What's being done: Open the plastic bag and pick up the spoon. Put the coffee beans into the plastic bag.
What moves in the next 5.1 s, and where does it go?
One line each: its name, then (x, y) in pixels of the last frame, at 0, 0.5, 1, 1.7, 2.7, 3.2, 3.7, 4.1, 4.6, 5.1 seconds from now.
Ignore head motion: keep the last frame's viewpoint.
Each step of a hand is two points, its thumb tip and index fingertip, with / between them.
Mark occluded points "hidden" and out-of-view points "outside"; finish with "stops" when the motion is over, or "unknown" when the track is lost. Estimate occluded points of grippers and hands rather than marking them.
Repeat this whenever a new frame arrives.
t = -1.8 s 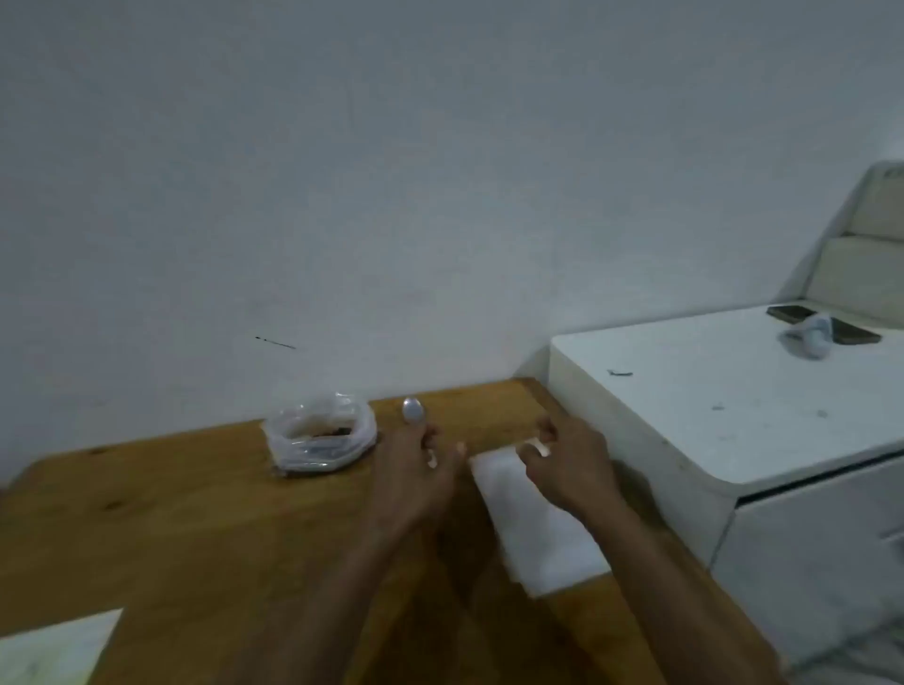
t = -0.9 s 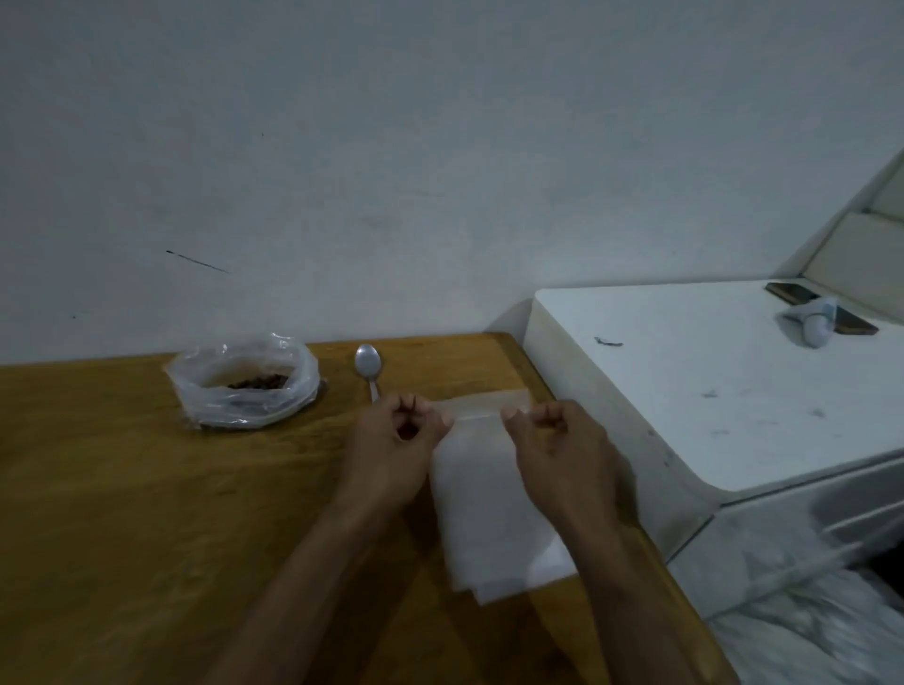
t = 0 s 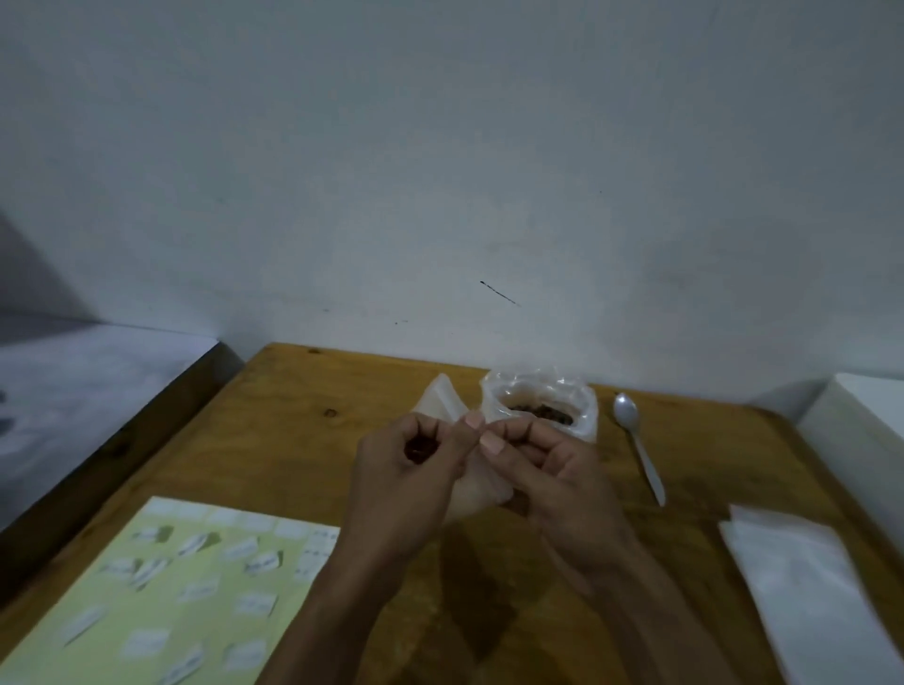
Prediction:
metal spoon: (638, 446) (638, 446) (638, 446) (638, 446) (638, 436) (656, 380) (604, 395) (587, 436) (592, 406) (567, 402)
clear zip pouch: (460, 452) (494, 463) (503, 451) (498, 479) (472, 469) (476, 460) (495, 471) (480, 488) (469, 469) (468, 465)
left hand: (480, 411)/(472, 449) (514, 441)/(519, 477) (521, 461)/(507, 494) (570, 591)/(506, 391) (521, 520)/(484, 391) (522, 498)/(486, 389) (548, 521)/(523, 401) (542, 552)/(523, 431) (533, 512)/(490, 404) (527, 476)/(473, 391)
right hand: (489, 445)/(473, 440) (524, 457)/(508, 455) (562, 427)/(562, 439) (508, 451)/(508, 450) (638, 439)/(652, 444) (678, 401)/(670, 400) (630, 373)/(620, 378) (621, 415)/(601, 430) (648, 394)/(627, 406) (609, 377)/(588, 387)

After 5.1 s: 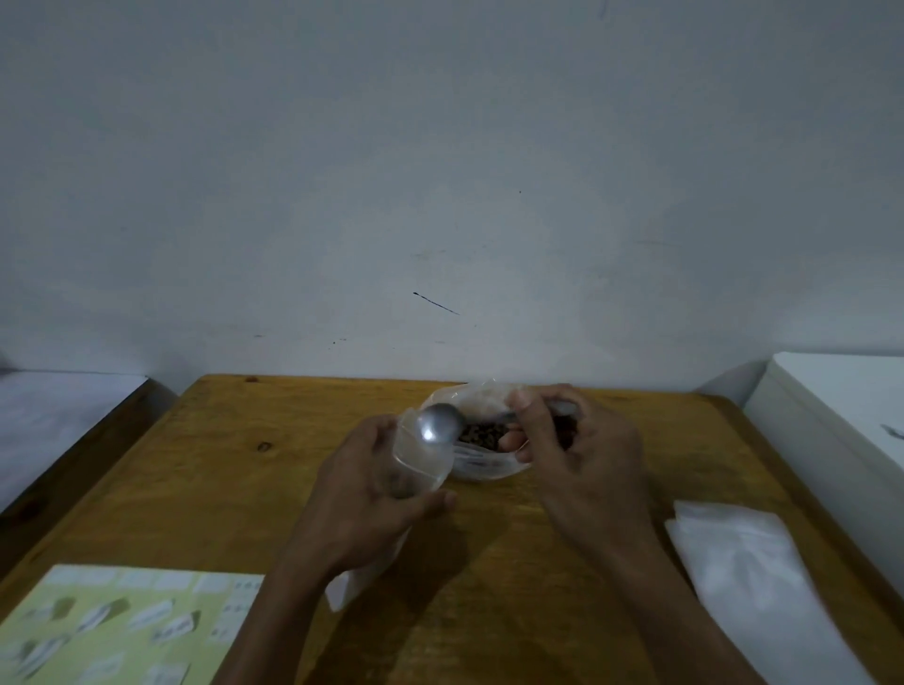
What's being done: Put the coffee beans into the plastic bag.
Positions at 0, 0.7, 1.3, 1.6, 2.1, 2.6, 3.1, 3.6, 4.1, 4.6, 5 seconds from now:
metal spoon: (492, 418) (540, 437) (522, 433) (533, 422) (540, 438) (532, 447) (518, 446) (521, 450) stops
clear zip pouch: (395, 494) (407, 504) (410, 500) (405, 497) (404, 495) (409, 496) (401, 491) (411, 489) (416, 476) (401, 591) outside
left hand: (456, 501)/(404, 412) (471, 524)/(418, 424) (474, 508)/(416, 415) (466, 511)/(412, 414) (466, 514)/(412, 412) (478, 508)/(417, 414) (461, 498)/(401, 399) (473, 483)/(384, 387) (355, 412)/(372, 407) (392, 502)/(411, 476) (365, 579)/(382, 549)
right hand: (524, 391)/(506, 402) (585, 417)/(566, 432) (573, 417)/(549, 423) (555, 411)/(544, 419) (583, 419)/(565, 431) (586, 430)/(562, 436) (547, 423)/(540, 435) (449, 435)/(451, 426) (478, 403)/(473, 403) (416, 493)/(421, 477) (398, 572)/(414, 520)

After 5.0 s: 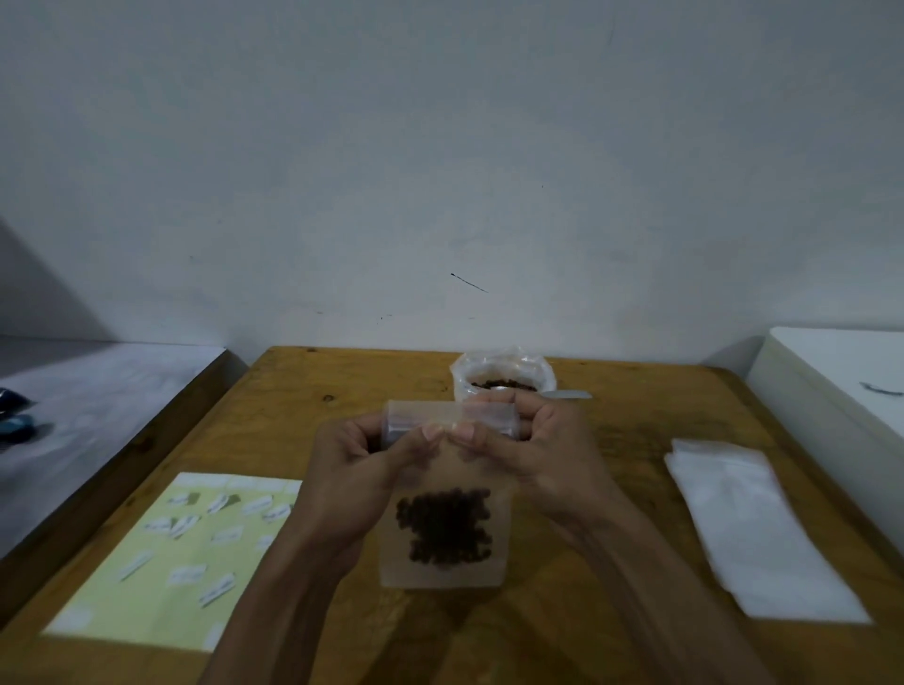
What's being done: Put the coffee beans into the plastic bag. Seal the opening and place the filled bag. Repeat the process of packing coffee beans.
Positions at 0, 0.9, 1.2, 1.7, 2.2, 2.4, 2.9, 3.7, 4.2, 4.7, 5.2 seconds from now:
clear zip pouch: (448, 494) (363, 586) (375, 562) (411, 504) stops
clear zip pouch: (756, 531) (756, 531) (756, 531) (756, 531) (726, 534) (720, 535) (653, 458) (461, 391) (477, 386) (470, 392) (426, 404)
left hand: (436, 428)/(441, 426) (352, 486)/(343, 507) (357, 480)/(342, 478) (483, 427)/(465, 413) (707, 458)/(688, 464) (701, 464)/(684, 456) (649, 372)/(635, 357) (461, 339)/(463, 369) (471, 363)/(455, 389) (511, 437)/(480, 313) (479, 419)/(439, 342)
right hand: (455, 433)/(464, 405) (422, 501)/(419, 499) (419, 485)/(426, 468) (551, 427)/(555, 416) (732, 462)/(768, 465) (736, 468)/(774, 463) (712, 391)/(710, 385) (472, 361)/(457, 353) (486, 363)/(484, 364) (478, 362)/(470, 355) (569, 376)/(578, 360)

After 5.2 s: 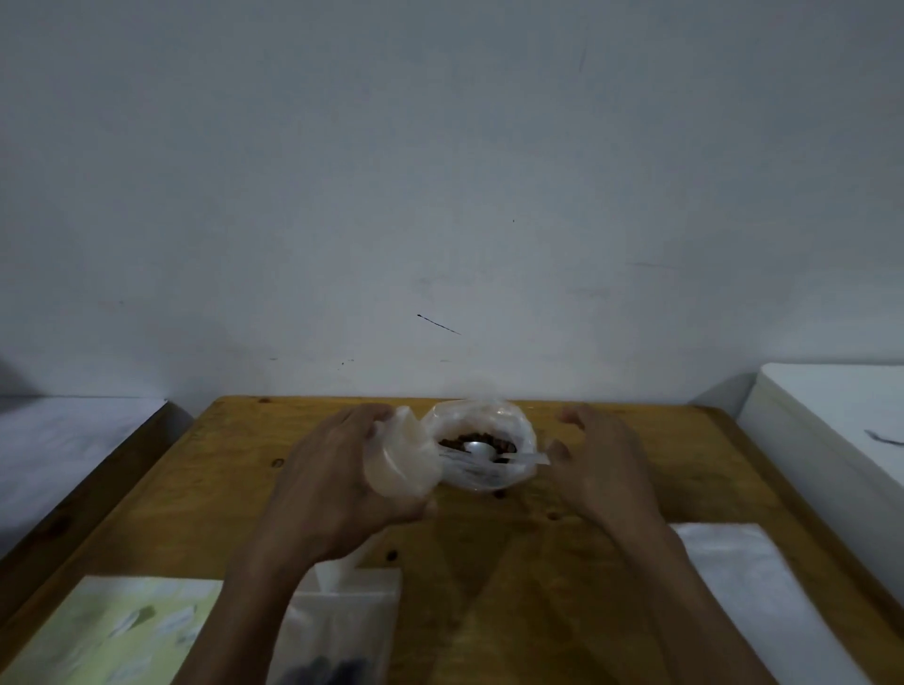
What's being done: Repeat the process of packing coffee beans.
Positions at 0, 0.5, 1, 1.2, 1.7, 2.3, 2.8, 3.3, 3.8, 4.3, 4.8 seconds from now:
metal spoon: (506, 456) (509, 447) (513, 452) (523, 463) (531, 413) (523, 433) (520, 460) (519, 426) (509, 447) (511, 461) (526, 423)
clear zip pouch: (384, 480) (419, 491) (415, 497) (415, 497) (409, 479) (404, 482) (405, 490) stops
left hand: (441, 517)/(396, 410) (475, 531)/(434, 423) (476, 531)/(431, 425) (477, 527)/(431, 422) (469, 490)/(420, 410) (465, 492)/(411, 408) (469, 508)/(420, 419) stops
right hand: (550, 440)/(560, 418) (525, 428)/(516, 425) (536, 452)/(526, 451) (546, 449)/(528, 462) (583, 404)/(565, 411) (541, 429)/(532, 422) (554, 453)/(539, 451) (567, 408)/(548, 417) (527, 453)/(518, 443) (533, 458)/(521, 450) (577, 412)/(559, 416)

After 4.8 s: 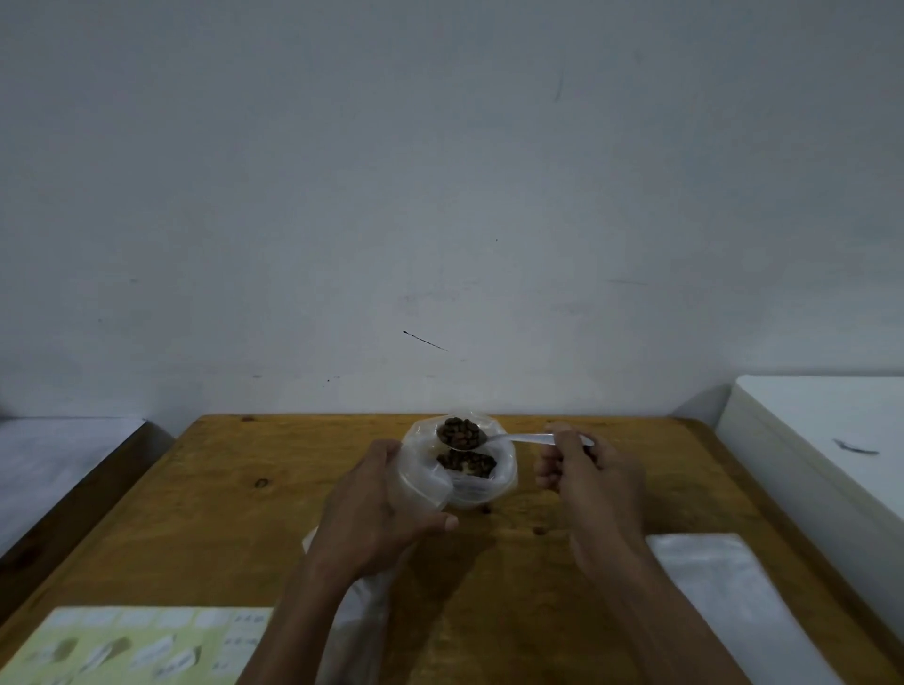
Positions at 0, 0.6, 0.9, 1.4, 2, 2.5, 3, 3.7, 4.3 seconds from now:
metal spoon: (511, 438) (505, 442) (499, 476) hidden hidden hidden hidden (498, 476) (498, 476)
clear zip pouch: (397, 508) (392, 500) (392, 498) (404, 510) (428, 514) (453, 554) (451, 557) outside (449, 678)
clear zip pouch: (739, 613) (739, 613) (739, 613) (739, 613) (739, 613) (739, 613) (739, 613) (739, 613) (739, 640)
left hand: (460, 522)/(403, 437) (454, 507)/(387, 427) (454, 508)/(390, 424) (464, 498)/(394, 425) (394, 458)/(395, 462) (437, 497)/(442, 496) (424, 484)/(425, 498) (413, 606)/(400, 588) (605, 575)/(577, 561)
right hand: (560, 426)/(543, 431) (537, 433)/(521, 440) (526, 459)/(524, 463) (418, 456)/(435, 429) (451, 472)/(460, 443) (458, 496)/(452, 492) (492, 488)/(471, 487) (474, 602)/(482, 608) (674, 549)/(705, 530)

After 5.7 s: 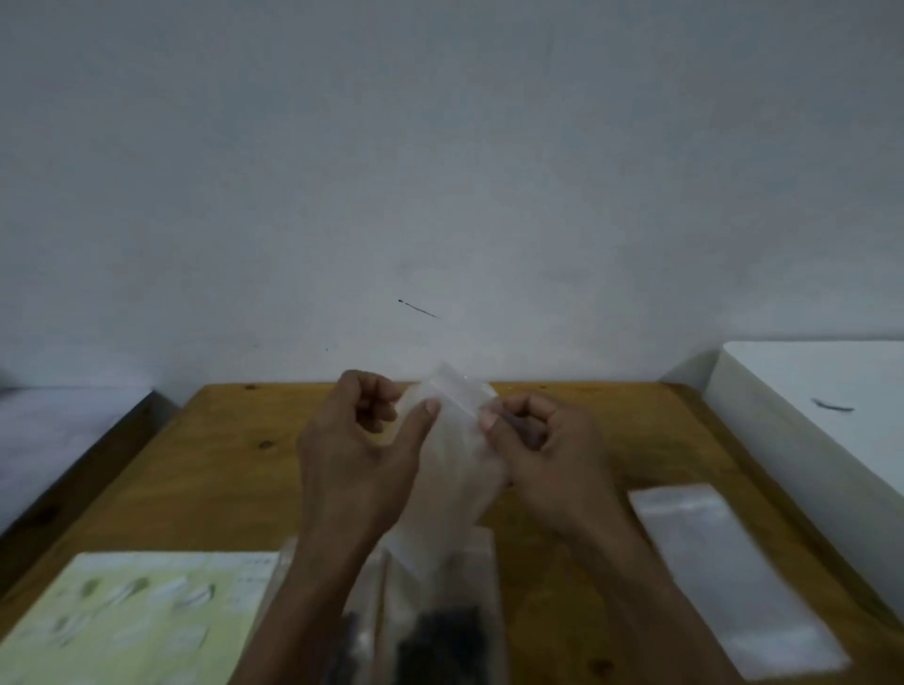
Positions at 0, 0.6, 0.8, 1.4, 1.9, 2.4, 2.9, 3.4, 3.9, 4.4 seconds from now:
metal spoon: hidden hidden hidden hidden hidden (493, 432) (479, 416) (474, 409) (475, 425) (483, 437)
clear zip pouch: (445, 470) (401, 448) (409, 447) (401, 444) (403, 447) (392, 451) (394, 450) (390, 457) (395, 464) (395, 467)
left hand: (436, 403)/(404, 400) (415, 411)/(426, 438) (414, 418)/(424, 445) (457, 453)/(403, 410) (447, 501)/(417, 408) (447, 492)/(411, 395) (450, 488)/(413, 406) (450, 494)/(405, 413) (456, 502)/(413, 417) (457, 507)/(417, 421)
right hand: (478, 416)/(476, 420) (429, 428)/(416, 422) (432, 422)/(421, 424) (452, 431)/(421, 403) (435, 445)/(425, 428) (498, 428)/(506, 425) (498, 399)/(489, 404) (490, 413)/(482, 403) (488, 440)/(483, 430) (490, 476)/(484, 443)

